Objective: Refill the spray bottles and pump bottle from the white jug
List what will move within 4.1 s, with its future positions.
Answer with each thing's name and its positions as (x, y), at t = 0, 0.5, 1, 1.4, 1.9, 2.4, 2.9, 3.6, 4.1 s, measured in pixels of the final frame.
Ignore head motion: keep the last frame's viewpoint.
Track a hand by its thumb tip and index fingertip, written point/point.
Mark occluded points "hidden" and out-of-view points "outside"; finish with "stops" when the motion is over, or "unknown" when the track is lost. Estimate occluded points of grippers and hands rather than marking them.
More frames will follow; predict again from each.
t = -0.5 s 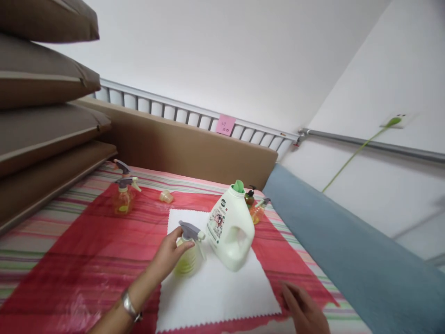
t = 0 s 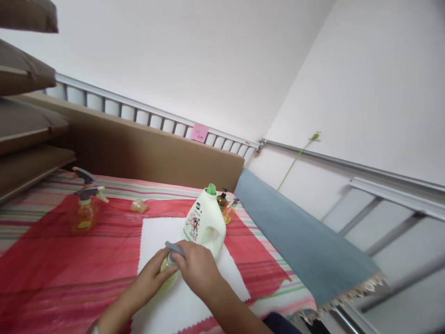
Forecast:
grey and white spray head with tube: (175, 250) (177, 247) (179, 247) (178, 247) (176, 247) (176, 245) (169, 238) (120, 215) (118, 219)
left hand: (176, 263)/(179, 250) (179, 258)/(180, 243) (179, 259)/(178, 250) (180, 259)/(180, 247) (180, 260)/(180, 245) (178, 257)/(180, 242) (171, 250)/(172, 237) (127, 224)/(134, 225) (123, 227)/(134, 226)
right hand: (175, 254)/(174, 253) (177, 250)/(176, 250) (178, 248)/(176, 247) (177, 248)/(176, 249) (175, 249)/(171, 248) (173, 246)/(170, 244) (177, 282)/(181, 249) (165, 285)/(174, 252) (164, 274)/(177, 246)

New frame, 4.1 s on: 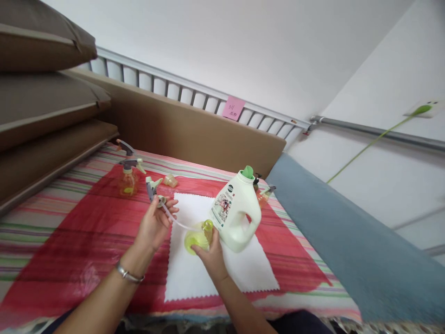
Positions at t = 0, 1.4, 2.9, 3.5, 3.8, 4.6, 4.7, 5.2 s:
grey and white spray head with tube: (154, 189) (146, 186) (168, 188) (169, 189) (176, 192) stops
white jug with green spout: (236, 211) (255, 223) (279, 251) (279, 248) (281, 248) (281, 244) stops
left hand: (159, 197)/(169, 198) (153, 193)/(161, 194) (173, 199)/(177, 199) (174, 200)/(179, 199) (179, 204)/(185, 202) stops
right hand: (194, 244)/(206, 222) (268, 215)/(271, 220) (277, 239)/(276, 228) (277, 236)/(277, 225) (276, 234)/(278, 225) (274, 232)/(280, 222) (274, 232)/(281, 222) (273, 232)/(279, 219)

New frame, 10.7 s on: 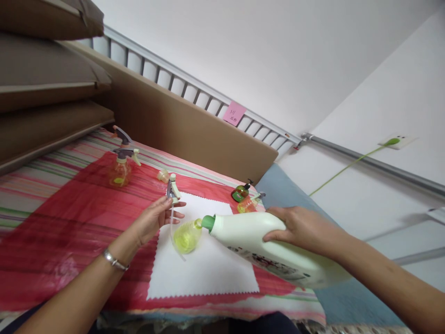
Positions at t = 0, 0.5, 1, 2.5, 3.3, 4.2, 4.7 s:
grey and white spray head with tube: (172, 187) (172, 187) (166, 189) (227, 178) (202, 214) (193, 216) (196, 218)
white jug with green spout: (272, 246) (270, 254) (228, 196) stops
left hand: (174, 199)/(179, 199) (174, 200)/(179, 199) (168, 200)/(173, 198) (233, 191)/(222, 182) (206, 220)/(202, 212) (198, 225)/(194, 216) (200, 225)/(195, 219)
right hand: (263, 234)/(267, 223) (274, 232)/(276, 235) (241, 193)/(241, 199) (259, 248)/(253, 241) (253, 252)/(246, 244) (237, 261)/(230, 253) (184, 255)/(194, 221)

